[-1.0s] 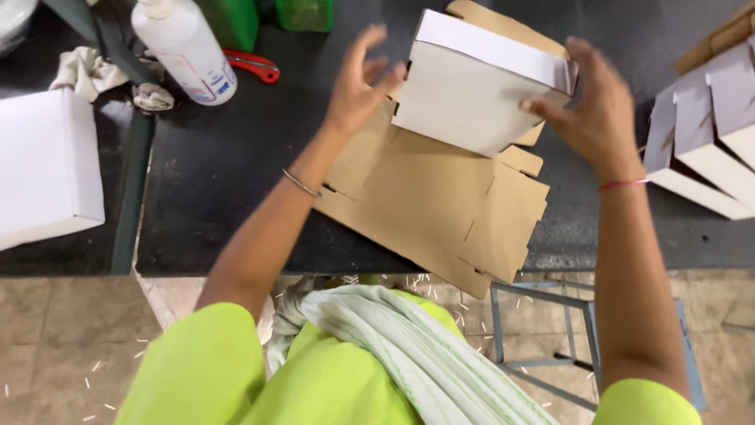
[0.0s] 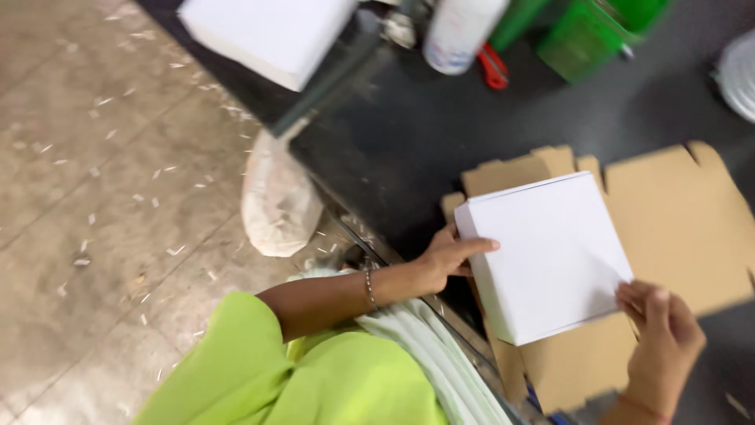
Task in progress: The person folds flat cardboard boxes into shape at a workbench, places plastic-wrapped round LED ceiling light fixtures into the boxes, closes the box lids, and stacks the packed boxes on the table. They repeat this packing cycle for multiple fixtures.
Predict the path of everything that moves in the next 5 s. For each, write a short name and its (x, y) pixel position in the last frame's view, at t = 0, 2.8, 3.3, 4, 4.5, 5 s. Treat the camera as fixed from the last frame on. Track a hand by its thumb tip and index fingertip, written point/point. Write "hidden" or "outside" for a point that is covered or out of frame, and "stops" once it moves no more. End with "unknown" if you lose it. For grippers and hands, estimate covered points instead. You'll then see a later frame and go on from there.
white cardboard box: (545, 254) outside stops
white cardboard box: hidden outside (607, 250) (617, 270) (614, 283) (593, 245)
left hand: (492, 247)/(478, 229) (244, 20)/(233, 5) unknown
right hand: (661, 290)/(636, 289) outside (530, 281)/(536, 266) (518, 292)/(532, 275) (516, 299)/(534, 295) (516, 227)/(531, 214)

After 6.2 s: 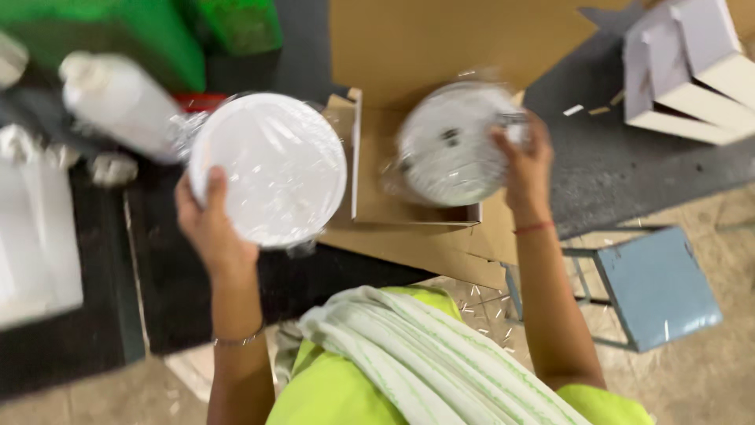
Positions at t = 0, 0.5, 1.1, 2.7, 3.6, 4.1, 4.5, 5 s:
white cardboard box: (413, 153) (413, 153) (413, 153) (398, 170) hidden hidden (399, 154) (399, 154)
white cardboard box: (722, 50) outside outside hidden hidden hidden hidden (580, 59)
plastic-wrapped round LED light: (454, 142) (430, 163) (430, 163) (393, 180) hidden hidden (400, 161) (400, 161)
plastic-wrapped round LED light: (268, 169) (347, 223) (476, 217) hidden hidden hidden hidden (570, 65)
plastic-wrapped round LED light: hidden hidden hidden hidden outside outside outside (299, 219)
left hand: (220, 171)/(207, 160) (303, 187)/(317, 180) (441, 190)/(438, 181) (136, 180)/(126, 167) outside outside outside (248, 255)/(247, 224)
right hand: (490, 133)/(506, 111) (673, 97)/(717, 57) outside (394, 228)/(386, 223) unknown

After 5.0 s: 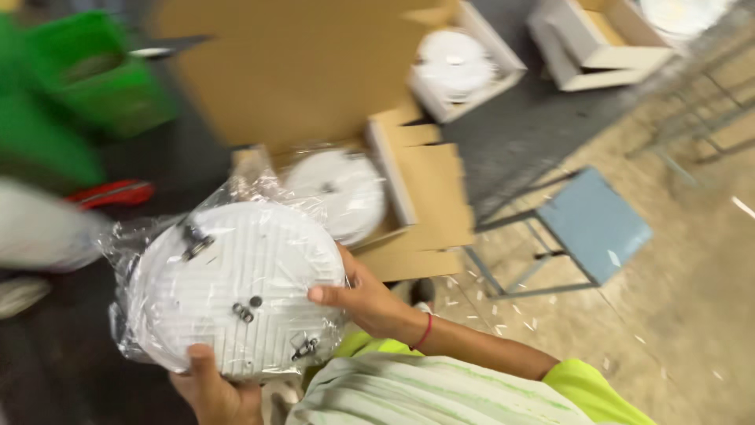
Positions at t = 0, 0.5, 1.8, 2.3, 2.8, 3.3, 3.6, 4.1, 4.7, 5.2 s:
white cardboard box: (608, 29) (608, 29) (605, 33) (577, 65) (610, 96) (515, 174) (520, 127) (528, 128) stops
plastic-wrapped round LED light: (236, 289) (466, 175) (600, 35) (572, 65) (605, 95) (510, 177) (513, 129) (521, 130) stops
plastic-wrapped round LED light: hidden (457, 150) (497, 124) (532, 96) (593, 128) (474, 199) (500, 170) (670, 28) (569, 42) (574, 48)
left hand: (189, 348)/(183, 313) (420, 184)/(390, 175) (433, 143)/(416, 146) (474, 90)/(476, 93) (525, 112)/(531, 121) (408, 171)/(420, 171) (426, 164)/(430, 162) (590, 137)/(564, 115) (474, 216)/(459, 199) (219, 187)/(150, 177)
right hand: (311, 294)/(298, 241) (518, 164)/(510, 163) (610, 85)/(613, 78) (619, 57)/(620, 54) (658, 104)/(656, 94) (561, 163)/(562, 151) (556, 98)/(553, 90) (680, 45)/(694, 27) (564, 76)/(560, 67) (461, 94)/(463, 85)

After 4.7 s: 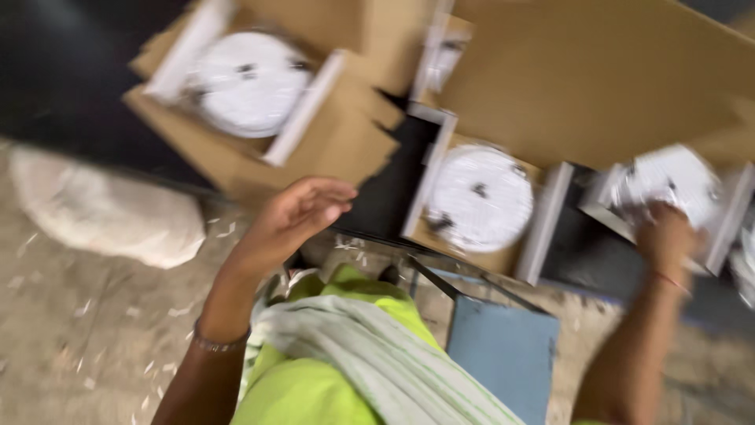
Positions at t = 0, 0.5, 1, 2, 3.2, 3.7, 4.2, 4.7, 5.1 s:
white cardboard box: (248, 80) (248, 80) (295, 99) (300, 84) outside outside outside stops
plastic-wrapped round LED light: (667, 187) (631, 181) (570, 172) stops
left hand: (332, 212)/(344, 190) outside unknown
right hand: (636, 221)/(643, 209) (449, 105)/(459, 99) (410, 35)/(420, 20) (344, 156)/(371, 124) outside outside (406, 3)/(418, 4) outside/(408, 1) outside

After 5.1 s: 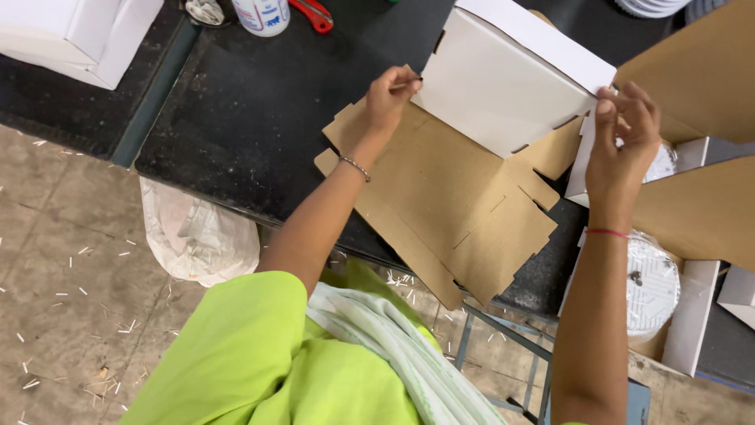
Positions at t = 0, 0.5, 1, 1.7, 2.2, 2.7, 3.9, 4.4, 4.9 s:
white cardboard box: (510, 77) (514, 97) (362, 157) outside outside outside outside outside outside
white cardboard box: (651, 295) (651, 295) (651, 295) (651, 295) (651, 295) (651, 295) (651, 295) (651, 295) (633, 286)
left hand: (425, 67)/(421, 58) (411, 181)/(438, 189) (370, 156)/(380, 139) outside outside outside outside/(29, 7) unknown
right hand: (605, 99)/(600, 94) (643, 127)/(610, 121) (491, 172)/(491, 153) outside outside outside (162, 83)/(200, 74) (411, 152)/(435, 128) (680, 318)/(696, 339)

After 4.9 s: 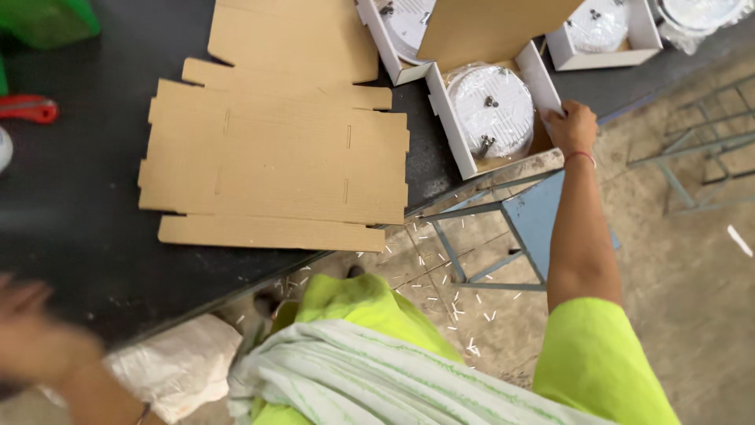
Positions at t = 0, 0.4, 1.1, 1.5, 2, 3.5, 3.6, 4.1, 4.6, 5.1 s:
white cardboard box: (495, 112) (488, 144) (238, 168) (219, 180) (240, 178) (189, 42) (161, 46) (182, 47) (216, 77) (218, 78)
plastic-wrapped round LED light: (491, 111) (488, 150) hidden hidden hidden hidden hidden hidden hidden hidden
left hand: outside/(3, 291) (326, 199)/(298, 163) (118, 32)/(84, 39) (183, 136)/(140, 73) (250, 268)/(217, 201) unknown
right hand: (541, 106)/(560, 112) (547, 139)/(561, 148) outside (340, 92)/(325, 58) (361, 226)/(335, 162) outside outside outside outside outside

